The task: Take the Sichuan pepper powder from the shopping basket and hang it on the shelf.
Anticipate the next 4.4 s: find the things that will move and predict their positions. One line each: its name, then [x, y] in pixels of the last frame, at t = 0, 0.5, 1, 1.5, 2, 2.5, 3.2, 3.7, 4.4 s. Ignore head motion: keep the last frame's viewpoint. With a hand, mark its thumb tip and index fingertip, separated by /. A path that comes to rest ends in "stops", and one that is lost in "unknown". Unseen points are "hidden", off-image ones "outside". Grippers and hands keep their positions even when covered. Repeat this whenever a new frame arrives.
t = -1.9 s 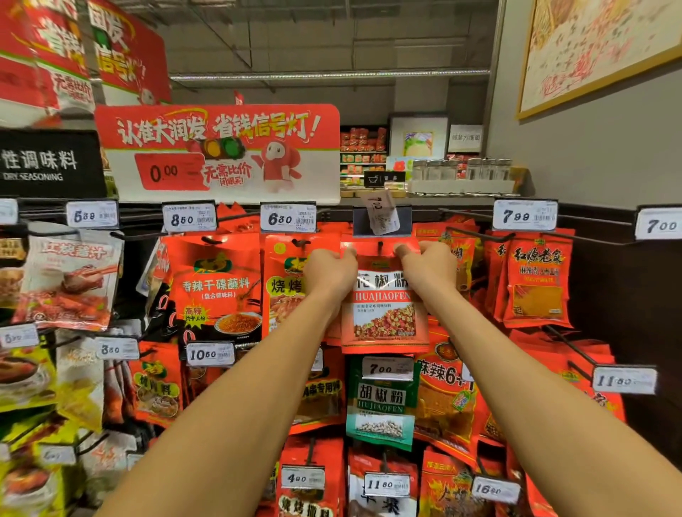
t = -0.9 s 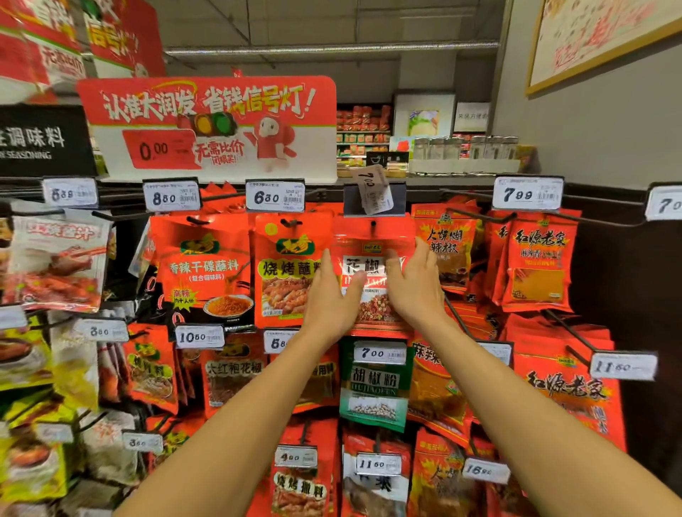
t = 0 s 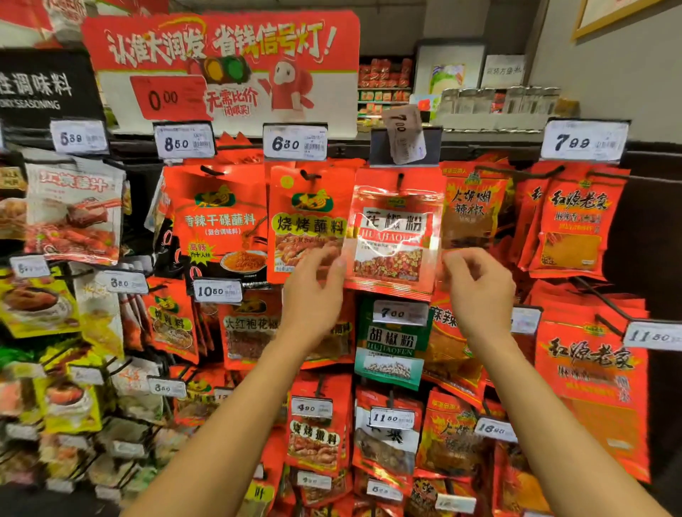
red Sichuan pepper powder packet: hidden hidden outside outside outside outside outside outside [255, 502]
red Sichuan pepper powder packet: hidden hidden outside outside outside outside outside outside [231, 449]
left hand: [344, 256]/[342, 248] [276, 484]/[286, 492] outside outside outside outside outside outside [228, 478]/[226, 471]
right hand: [453, 251]/[441, 265] [369, 482]/[363, 494] outside outside outside outside outside outside [248, 501]/[248, 456]

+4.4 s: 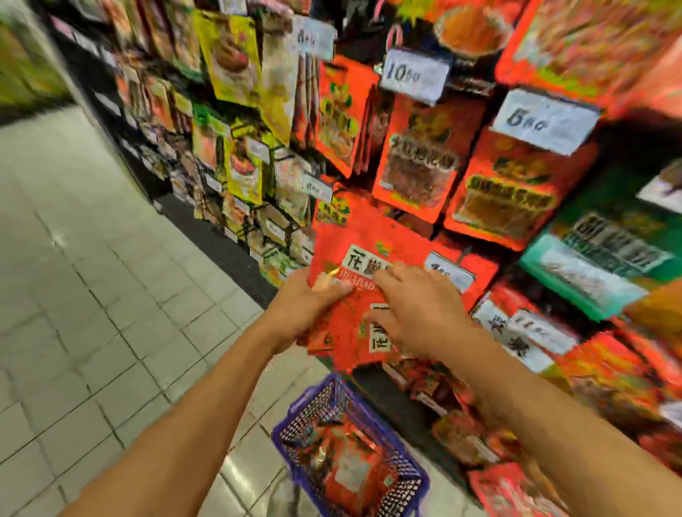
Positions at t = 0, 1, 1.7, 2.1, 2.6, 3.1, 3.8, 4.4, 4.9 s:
red Sichuan pepper powder packet: [373, 320] outside outside outside outside hidden hidden hidden hidden
red Sichuan pepper powder packet: [360, 267] outside outside outside outside outside outside outside outside
red Sichuan pepper powder packet: hidden [553, 154] [537, 128] [532, 129] [603, 117] [627, 173] [523, 107] [526, 103] [575, 118]
left hand: [353, 287]/[352, 281] [604, 2]/[585, 15] outside outside outside outside outside/[517, 7] outside/[502, 11] outside/[563, 14]
right hand: [362, 316]/[373, 281] outside outside outside outside outside outside outside outside

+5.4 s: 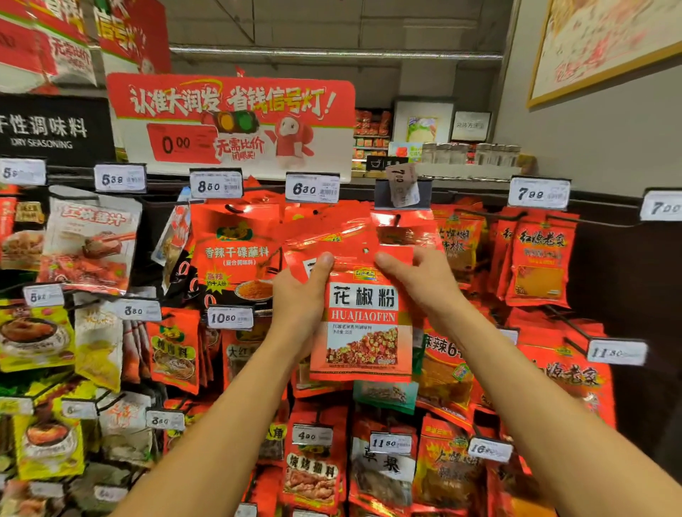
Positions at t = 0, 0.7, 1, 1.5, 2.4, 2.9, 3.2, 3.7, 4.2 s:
red Sichuan pepper powder packet: [363, 314] [398, 269] [396, 266] hidden hidden hidden hidden hidden hidden
red Sichuan pepper powder packet: [320, 250] [282, 286] [299, 283] [391, 276] [393, 270] [389, 266] stops
left hand: [328, 256]/[332, 265] [271, 254]/[277, 272] [287, 249]/[290, 269] [383, 245]/[384, 254] [376, 211]/[365, 236] [394, 283]/[352, 259] [393, 281]/[356, 260] [390, 280]/[360, 252] [300, 413]/[313, 422]
right hand: [374, 255]/[379, 261] [405, 215]/[410, 227] [400, 212]/[412, 230] [407, 223]/[406, 232] [410, 214]/[420, 235] [400, 261]/[428, 246] [401, 261]/[428, 244] [432, 255]/[434, 253] [412, 410]/[406, 420]

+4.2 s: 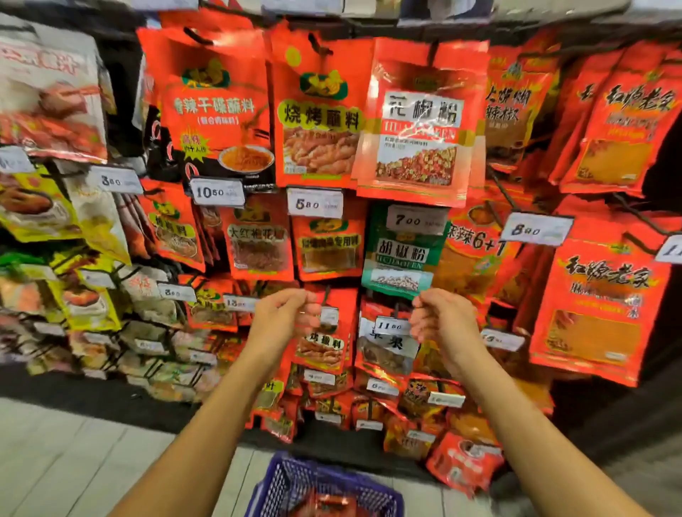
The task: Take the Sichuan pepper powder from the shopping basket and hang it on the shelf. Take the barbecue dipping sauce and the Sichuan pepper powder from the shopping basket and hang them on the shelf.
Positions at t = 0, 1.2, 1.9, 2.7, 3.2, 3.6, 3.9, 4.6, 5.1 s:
red Sichuan pepper powder packet: hidden outside outside outside outside [291, 512] [271, 486] [226, 244] [203, 171]
orange barbecue dipping seasoning packet: hidden hidden hidden outside outside [326, 503] [305, 470] [298, 239] [276, 92]
left hand: [301, 295]/[314, 304] outside outside outside outside [297, 516]/[298, 508] [285, 492]/[283, 483] [233, 238]/[237, 227] [183, 156]/[194, 144]
right hand: [423, 299]/[415, 309] outside outside outside outside [327, 483]/[329, 496] [311, 448]/[308, 461] [345, 191]/[332, 194] [336, 36]/[339, 74]

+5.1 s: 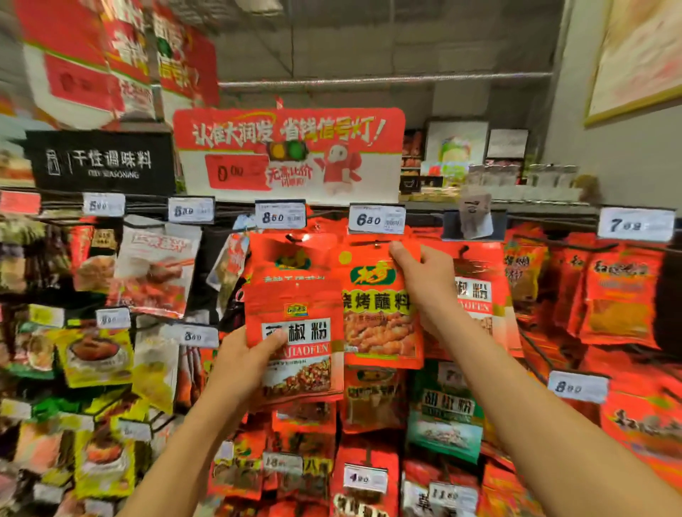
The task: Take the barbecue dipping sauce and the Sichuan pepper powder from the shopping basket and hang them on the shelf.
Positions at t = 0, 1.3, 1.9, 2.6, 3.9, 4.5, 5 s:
red Sichuan pepper powder packet: [476, 298] [499, 300] hidden hidden hidden hidden hidden
red Sichuan pepper powder packet: [295, 341] [365, 331] [456, 300] [448, 302] [450, 301] [453, 298] [444, 337]
orange barbecue dipping seasoning packet: [378, 302] [400, 279] [400, 279] [400, 279] [376, 289] [362, 298] [362, 298]
left hand: [286, 332]/[289, 319] [350, 304]/[358, 313] [445, 249]/[448, 266] [437, 247]/[436, 269] [374, 312]/[367, 285] [423, 302]/[422, 296] outside
right hand: [393, 246]/[396, 268] [425, 264]/[432, 239] [489, 247]/[487, 263] [482, 247]/[488, 270] [482, 284]/[499, 273] [510, 297]/[510, 293] outside

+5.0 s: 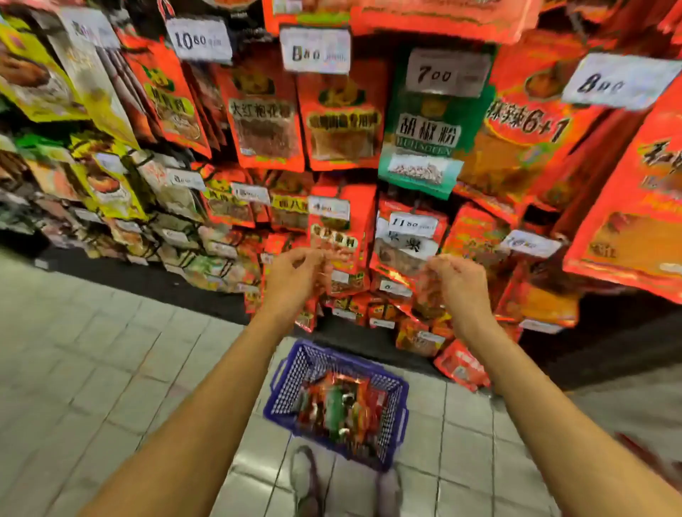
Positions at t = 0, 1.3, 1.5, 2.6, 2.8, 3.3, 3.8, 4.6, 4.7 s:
flame-patterned chili powder packet: hidden hidden hidden [347, 387] [359, 365] [464, 233] outside outside outside
flame-patterned chili powder packet: hidden hidden [337, 392] [328, 385] [326, 364] [361, 205] outside outside outside
right hand: [429, 263]/[423, 278] [361, 438]/[361, 436] [360, 435]/[356, 435] [360, 361]/[354, 375] [376, 341]/[386, 343] [496, 192]/[502, 178] outside outside outside

